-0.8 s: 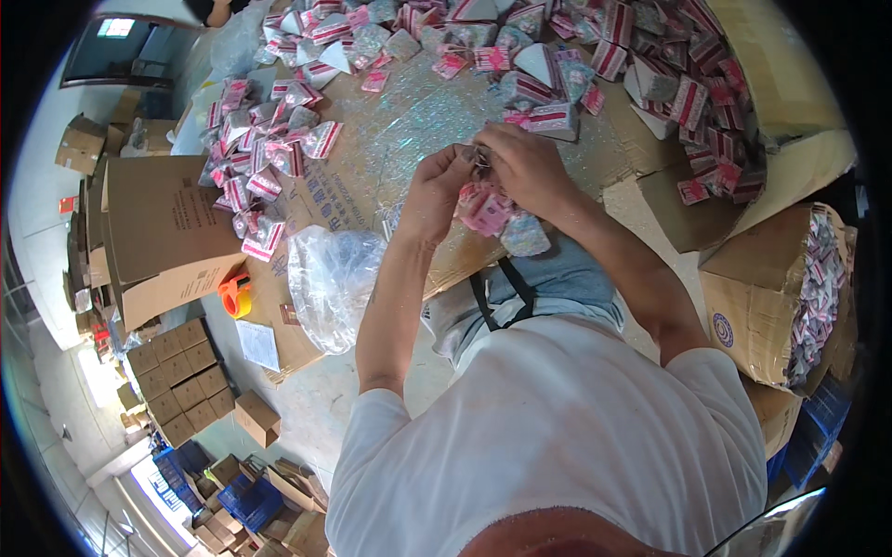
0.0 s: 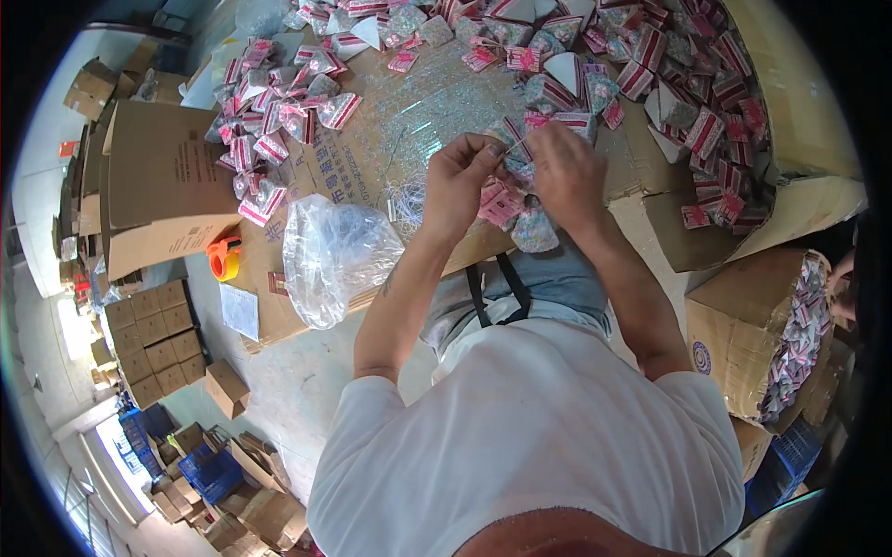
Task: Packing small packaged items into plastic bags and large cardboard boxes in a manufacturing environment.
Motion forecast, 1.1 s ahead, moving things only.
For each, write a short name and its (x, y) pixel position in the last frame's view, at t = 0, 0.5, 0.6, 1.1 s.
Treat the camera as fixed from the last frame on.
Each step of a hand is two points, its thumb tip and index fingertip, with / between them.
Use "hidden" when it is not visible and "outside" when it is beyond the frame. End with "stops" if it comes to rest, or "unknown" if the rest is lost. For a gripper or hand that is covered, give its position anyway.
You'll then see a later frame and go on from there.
bunch of small clear packets with pink labels: (513, 203) (455, 265) (389, 276) (212, 210)
left hand: (495, 150)/(503, 154) (439, 170)/(447, 171) (328, 181)/(340, 175) (175, 199)/(184, 192)
right hand: (529, 146)/(531, 140) (531, 109)/(532, 104) (494, 140)/(495, 128) (564, 259)/(569, 243)

